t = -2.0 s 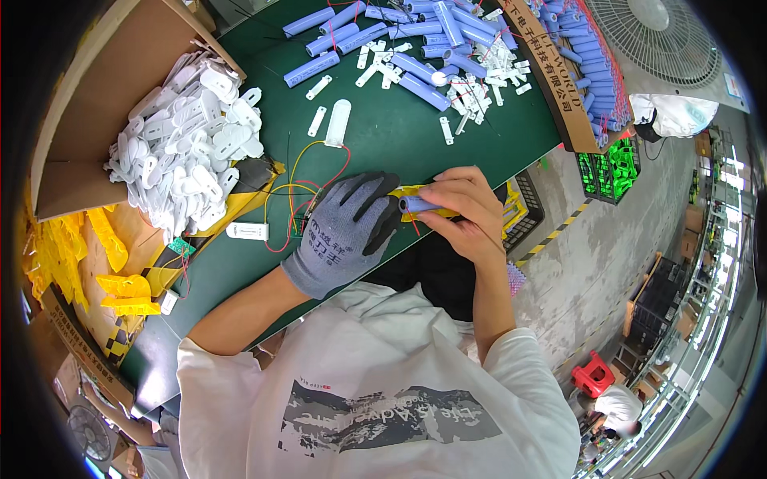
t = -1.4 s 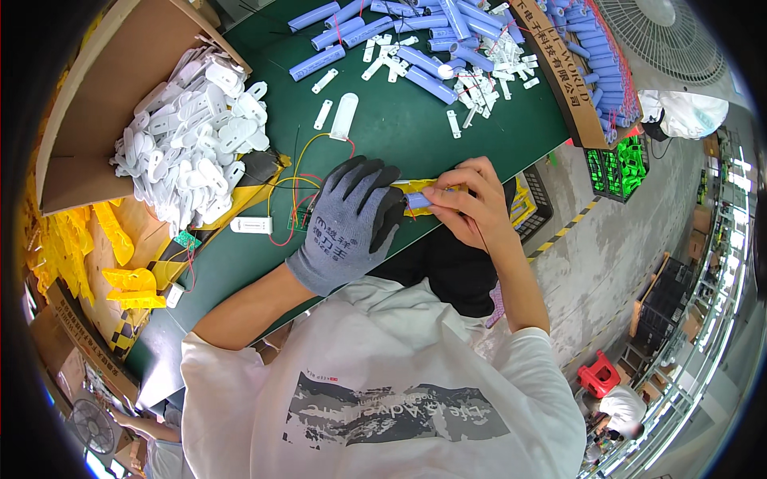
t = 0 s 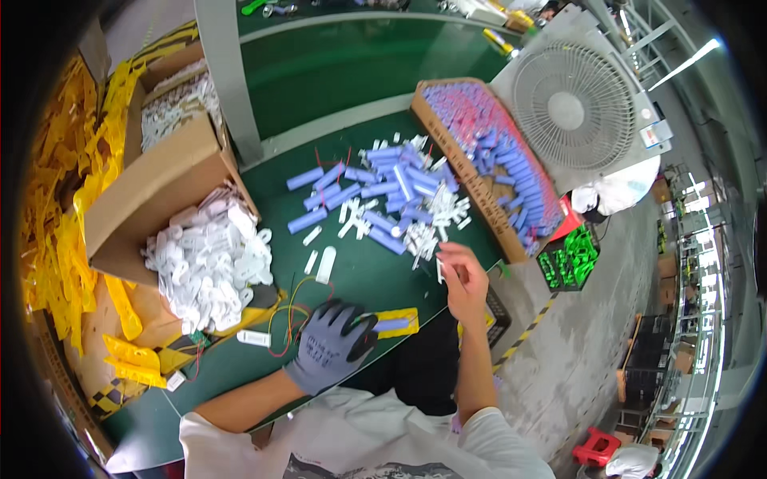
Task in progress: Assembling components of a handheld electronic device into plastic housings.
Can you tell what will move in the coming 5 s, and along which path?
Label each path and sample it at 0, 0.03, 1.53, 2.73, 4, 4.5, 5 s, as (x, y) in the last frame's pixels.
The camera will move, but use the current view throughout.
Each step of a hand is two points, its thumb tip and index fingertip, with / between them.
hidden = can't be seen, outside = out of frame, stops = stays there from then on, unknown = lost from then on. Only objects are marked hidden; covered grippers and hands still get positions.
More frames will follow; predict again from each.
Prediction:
yellow plastic housing: (386, 325) (384, 324) (381, 323) (384, 320) (399, 222) (331, 54) hidden
purple cylindrical battery: (391, 325) (389, 325) (390, 324) (395, 320) (428, 236) (333, 53) hidden
small white plastic clip: (440, 271) (448, 272) (420, 328) (420, 315) hidden hidden hidden
left hand: (364, 340)/(371, 320) (365, 340)/(371, 321) (377, 338)/(377, 317) (373, 335)/(376, 313) (376, 345)/(372, 314) (387, 357)/(394, 333) (390, 362)/(393, 338)
right hand: (436, 264)/(438, 262) (445, 267)/(447, 263) (423, 320)/(426, 317) (425, 314)/(425, 303) (427, 262)/(448, 228) (314, 63)/(334, 62) (314, 68)/(325, 59)

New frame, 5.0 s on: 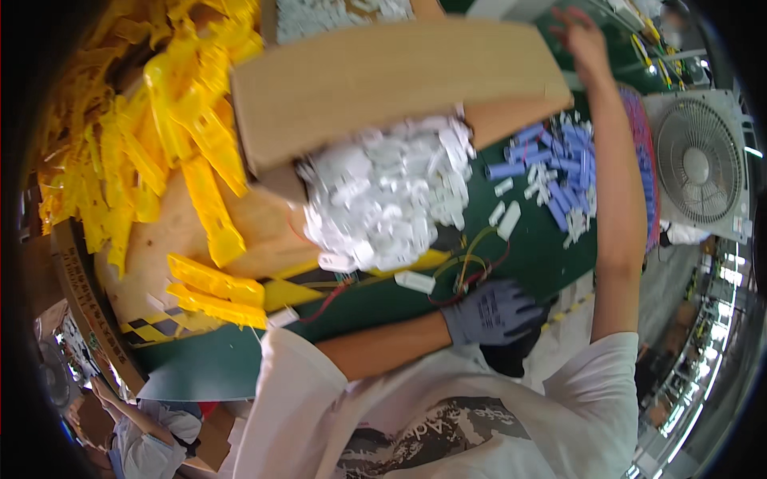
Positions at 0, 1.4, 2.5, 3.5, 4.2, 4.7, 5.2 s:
green circuit board with wires and white tab: (471, 269) (512, 262) (490, 259) (502, 271) (503, 258) (523, 254) (538, 246)
green circuit board with wires and white tab: (460, 285) (458, 257) (446, 255) (504, 291) (464, 283) (459, 306) (436, 323)
left hand: (522, 329)/(536, 310) (428, 266)/(449, 248) (443, 260)/(456, 234) (476, 316)/(508, 323) (469, 277)/(486, 243) (455, 308)/(466, 273) (427, 325)/(435, 299)
right hand: (540, 17)/(545, 12) (515, 284)/(527, 261) (521, 293)/(539, 266) (519, 266)/(517, 263) (520, 260)/(517, 259) (533, 261)/(529, 251) (552, 249)/(545, 238)

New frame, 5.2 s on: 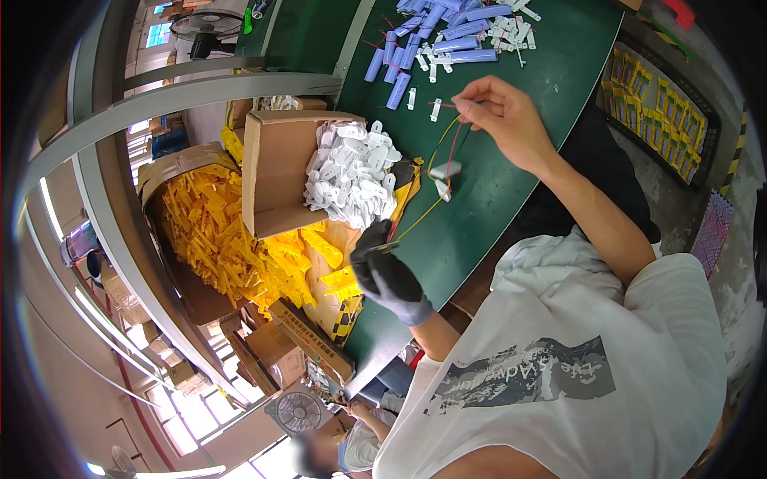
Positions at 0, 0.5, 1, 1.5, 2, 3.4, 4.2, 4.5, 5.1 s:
green circuit board with wires and white tab: (461, 117) (453, 116) (464, 160) (471, 192) (437, 186) (428, 200) (465, 200) (432, 191) (436, 191)
green circuit board with wires and white tab: (386, 247) (362, 246) (454, 260) stops
left hand: (373, 251)/(376, 233) (352, 256)/(350, 247) (403, 238)/(371, 221) (472, 203)/(454, 181) (435, 196)/(440, 193) (421, 221)/(411, 210) (452, 208)/(443, 195) (420, 195)/(416, 191) (419, 200)/(415, 195)
right hand: (458, 110)/(459, 105) (463, 101)/(459, 99) (475, 163)/(469, 136) (472, 197)/(483, 177) (472, 202)/(459, 178) (482, 211)/(461, 182) (476, 203)/(479, 192) (470, 201)/(475, 192) (463, 193)/(467, 189)

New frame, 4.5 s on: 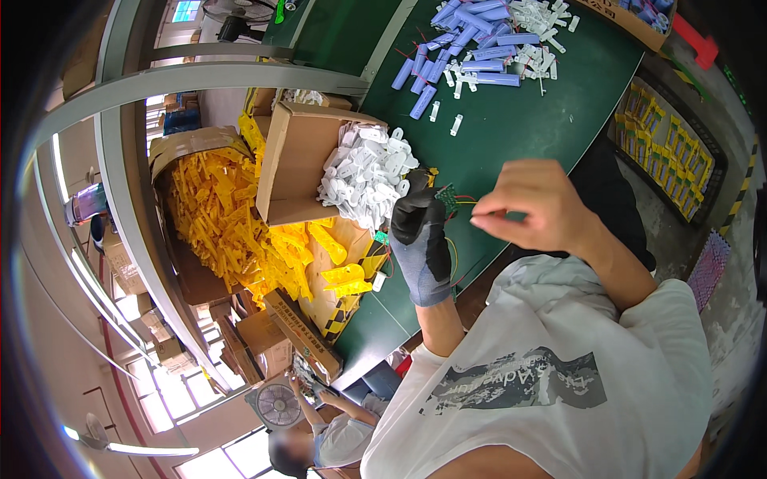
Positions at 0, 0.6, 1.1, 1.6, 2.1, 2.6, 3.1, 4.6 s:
green circuit board with wires and white tab: (447, 200) (451, 200) (452, 202) (460, 199) (494, 210) (506, 190) (509, 225) (504, 200)
left hand: (434, 203)/(431, 199) (433, 207)/(430, 202) (443, 212)/(431, 204) (467, 221)/(452, 207) (474, 214)/(471, 193) (499, 209)/(485, 190) (474, 210)/(442, 179) (351, 292)/(338, 301)
right hand: (482, 213)/(488, 205) (475, 205)/(480, 202) (482, 211)/(486, 210) (493, 246)/(491, 242) (506, 203)/(495, 188) (516, 195)/(509, 178) (540, 252)/(542, 254) (508, 201)/(494, 197)

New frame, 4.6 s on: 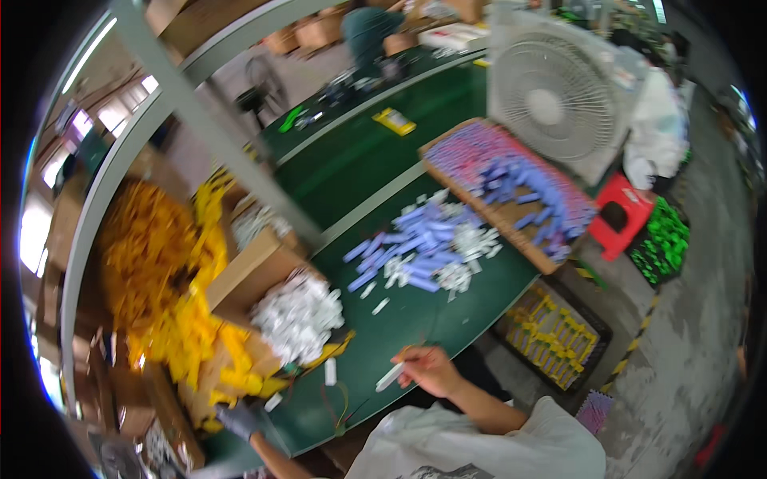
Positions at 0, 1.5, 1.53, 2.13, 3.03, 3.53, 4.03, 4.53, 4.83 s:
green circuit board with wires and white tab: (401, 365) (432, 335) (433, 334) (405, 361) (402, 335) (405, 332) (404, 334) (399, 326) (411, 319)
yellow plastic housing: (223, 400) (400, 317) (399, 318) (388, 355) (396, 358) (399, 356) (400, 356) (402, 348) (404, 343)
left hand: (235, 397)/(219, 399) (408, 368)/(399, 342) (408, 369)/(400, 343) (413, 370)/(386, 338) (404, 372)/(390, 348) (409, 364)/(393, 341) (410, 364)/(397, 341) (414, 361)/(399, 334) (410, 360)/(398, 335)
right hand: (404, 367)/(394, 362) (404, 360)/(403, 349) (404, 363)/(403, 350) (409, 366)/(407, 361) (404, 340)/(398, 343) (408, 337)/(403, 343) (410, 346)/(408, 346) (415, 327)/(401, 330) (413, 321)/(398, 325)

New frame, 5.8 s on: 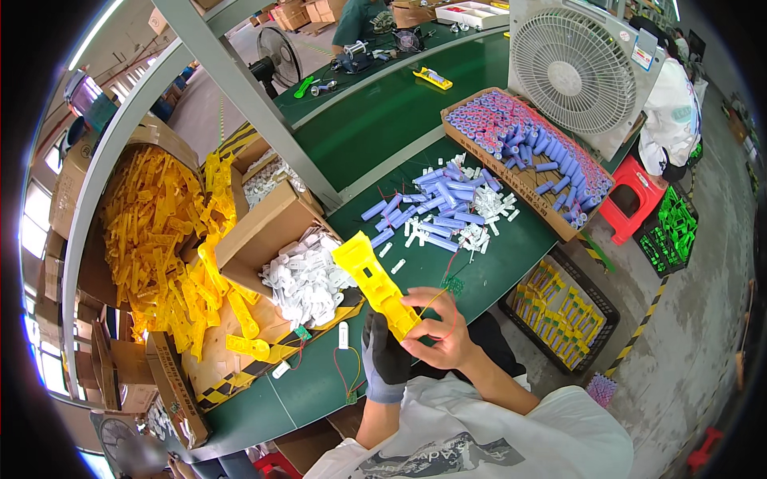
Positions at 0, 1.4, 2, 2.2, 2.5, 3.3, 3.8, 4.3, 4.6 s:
green circuit board with wires and white tab: (453, 285) (449, 289) (418, 301) (404, 299) (416, 296) (426, 310) (433, 315) (422, 291) (416, 292)
yellow plastic housing: (378, 285) (377, 281) (325, 263) (317, 266) (327, 277) (399, 310) (404, 310) (414, 302) (417, 303)
left hand: (370, 320)/(386, 302) (372, 307)/(382, 288) (309, 300)/(325, 276) (306, 300)/(319, 277) (325, 309)/(325, 290) (407, 311)/(400, 298) (413, 313)/(405, 297) (396, 300)/(411, 288) (395, 300)/(413, 292)
right hand: (402, 343)/(411, 338) (408, 335)/(413, 328) (398, 321)/(380, 316) (418, 311)/(399, 295) (423, 300)/(413, 288) (434, 309)/(430, 300) (443, 314)/(438, 307) (432, 287)/(428, 275) (426, 289)/(422, 279)

